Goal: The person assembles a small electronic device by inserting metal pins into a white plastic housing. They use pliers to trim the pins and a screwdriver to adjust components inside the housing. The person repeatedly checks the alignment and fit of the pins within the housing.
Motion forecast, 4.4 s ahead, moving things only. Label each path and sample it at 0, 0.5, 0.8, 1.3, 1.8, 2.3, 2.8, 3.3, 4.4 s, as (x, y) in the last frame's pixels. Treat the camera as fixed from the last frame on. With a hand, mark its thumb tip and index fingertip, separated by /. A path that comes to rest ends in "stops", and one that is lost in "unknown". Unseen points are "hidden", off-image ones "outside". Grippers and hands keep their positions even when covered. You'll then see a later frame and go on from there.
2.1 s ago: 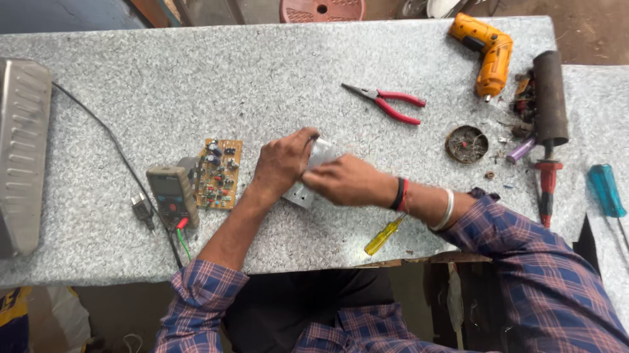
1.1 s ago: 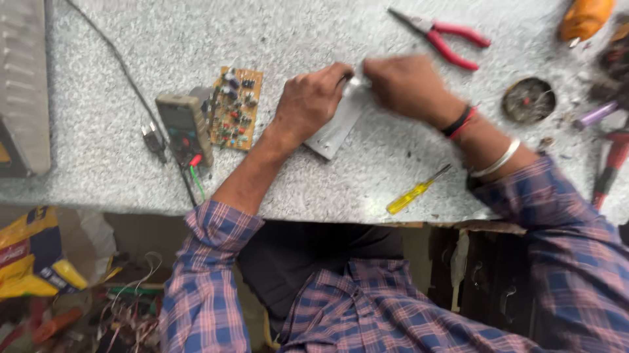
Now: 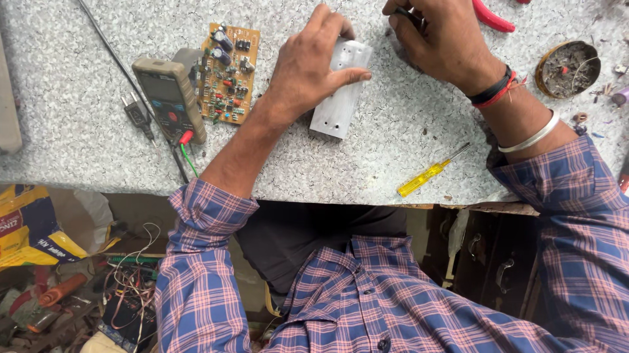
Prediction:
silver aluminium block with holes: (341, 90) (339, 72) (343, 71) (335, 72) (340, 86) (342, 83) (334, 72) (337, 85) (337, 85)
red-handled needle-nose pliers: (486, 12) (486, 12) (486, 12) (486, 12) (486, 12) (486, 12) outside (425, 35) (375, 70)
small metal blade: (405, 14) (400, 19) (384, 27) hidden hidden hidden (390, 8) hidden hidden
left hand: (374, 78)/(351, 33) (337, 8)/(331, 7) (327, 5)/(338, 2) (338, 46)/outside (337, 40)/outside (338, 34)/outside (349, 41)/outside (355, 38)/(356, 29) (337, 29)/(347, 54)
right hand: (394, 15)/(389, 10) (387, 24)/(387, 15) (385, 32)/(373, 23) (376, 39)/(367, 14) (347, 56)/(351, 21) (357, 56)/(363, 15) outside (361, 56)/(352, 25) (355, 80)/(341, 18)

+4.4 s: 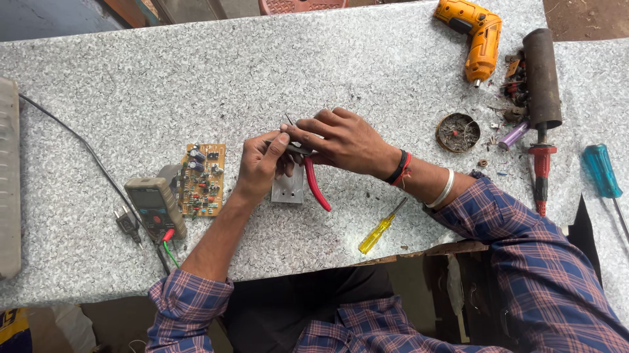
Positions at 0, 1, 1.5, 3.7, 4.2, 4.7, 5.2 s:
silver aluminium block with holes: (288, 176) (288, 176) (288, 176) outside (192, 334) (265, 232) (304, 203)
red-handled needle-nose pliers: (310, 159) (324, 144) (337, 142) hidden hidden hidden (363, 196)
left hand: (284, 135)/(297, 150) (287, 141)/(288, 132) (297, 146)/(293, 134) (136, 331)/(139, 304) (217, 305)/(185, 270) (262, 218)/(255, 196) (295, 198)/(289, 173)
right hand: (308, 167)/(285, 127) (310, 146)/(285, 132) (310, 151)/(295, 135) unknown

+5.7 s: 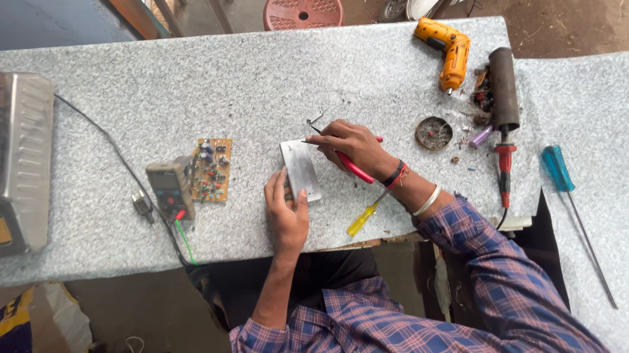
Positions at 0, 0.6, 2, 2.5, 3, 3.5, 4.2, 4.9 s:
red-handled needle-nose pliers: (346, 151) (343, 140) (377, 114) (380, 109) stops
small metal blade: (314, 119) (314, 119) (314, 119) (308, 122) (305, 150) (313, 146) hidden hidden
left hand: (305, 191)/(284, 169) (316, 176)/(299, 133) (304, 113)/(301, 99) (309, 125)/(307, 113) (302, 124)/(298, 115) (306, 130)/(301, 120) (306, 132)/(302, 123) (309, 129)/(306, 124)
right hand: (321, 149)/(307, 140) (320, 144)/(309, 129) (334, 118)/(323, 100) (308, 127)/(306, 116) (311, 157)/(305, 148) (313, 156)/(308, 148) (315, 165)/(306, 158) (310, 165)/(305, 155)

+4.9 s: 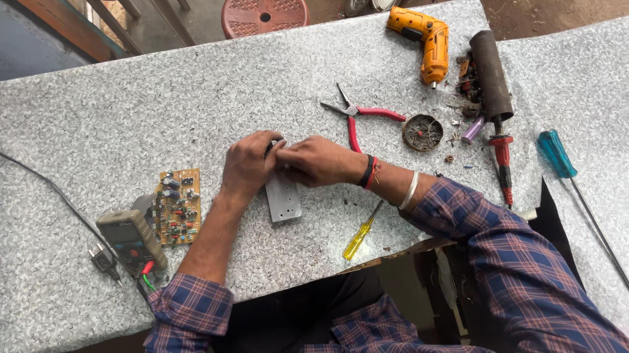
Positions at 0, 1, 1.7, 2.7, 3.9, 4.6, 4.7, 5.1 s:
silver aluminium block with holes: (281, 186) (283, 188) (282, 191) (282, 191) (286, 177) stops
small metal blade: hidden hidden hidden hidden (286, 142) (286, 149) (285, 148) (282, 161)
left hand: (283, 144)/(279, 138) (282, 145)/(280, 140) (277, 160)/(279, 142) (268, 161)/(276, 145) (275, 150)/(277, 129) (271, 148)/(279, 129) (269, 149)/(280, 130) (265, 152)/(276, 135)
right hand: (289, 183)/(282, 173) (285, 186)/(290, 182) (289, 173)/(283, 164) (285, 175)/(280, 166) (289, 147)/(283, 137) (289, 156)/(285, 145) (290, 156)/(286, 147) (286, 171)/(283, 163)

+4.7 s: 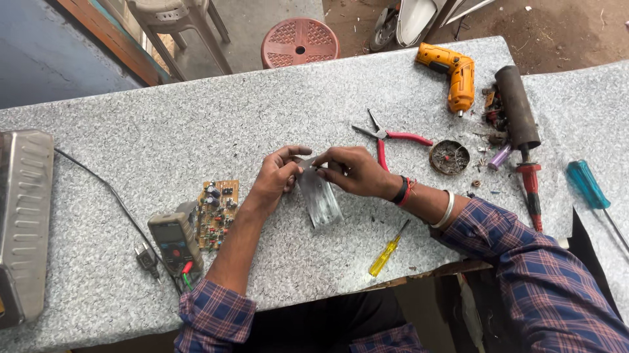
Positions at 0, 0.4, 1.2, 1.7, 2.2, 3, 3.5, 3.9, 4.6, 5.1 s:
silver aluminium block with holes: (317, 192) (317, 195) (317, 191) (316, 185) (313, 195) (312, 211) (311, 203) stops
small metal blade: (316, 167) (314, 178) (315, 176) (318, 161) (318, 178) (319, 185) (317, 185) (317, 186) stops
left hand: (302, 167)/(313, 150) (298, 170)/(309, 155) (301, 165)/(287, 124) (303, 169)/(279, 113) (303, 164)/(298, 132) (304, 159)/(312, 164) (311, 160)/(306, 155) (312, 162)/(304, 154) (315, 164)/(303, 155) (314, 168)/(304, 154)
right hand: (321, 174)/(318, 166) (317, 188)/(314, 180) (318, 183)/(311, 172) (321, 169)/(313, 150) (326, 187)/(314, 174) (319, 189)/(319, 181) (319, 187)/(320, 180) (319, 194)/(319, 184) (318, 197)/(318, 190) (318, 199)/(315, 192)

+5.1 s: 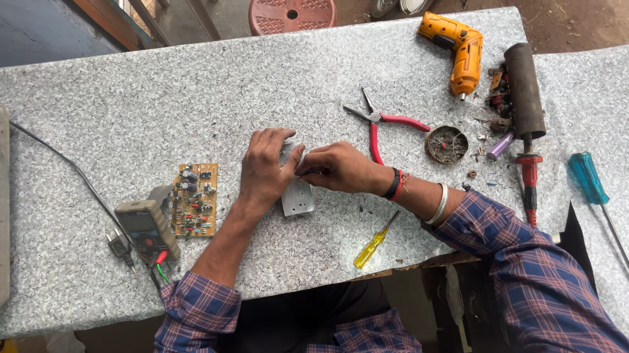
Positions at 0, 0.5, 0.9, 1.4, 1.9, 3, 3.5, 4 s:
small metal blade: (304, 174) (306, 171) (305, 184) (306, 182) (313, 176) (312, 172) (309, 183) (313, 160)
left hand: (302, 148)/(292, 132) (297, 145)/(289, 132) (296, 145)/(289, 133) (297, 150)/(290, 135) (295, 153)/(278, 144) (299, 155)/(289, 144) (297, 154)/(291, 145) (297, 152)/(291, 140)
right hand: (305, 182)/(303, 175) (307, 179)/(302, 172) (305, 196)/(300, 188) (304, 193)/(301, 183) (307, 188)/(307, 177) (312, 182)/(304, 174) (313, 185)/(303, 178) (313, 168)/(307, 159)

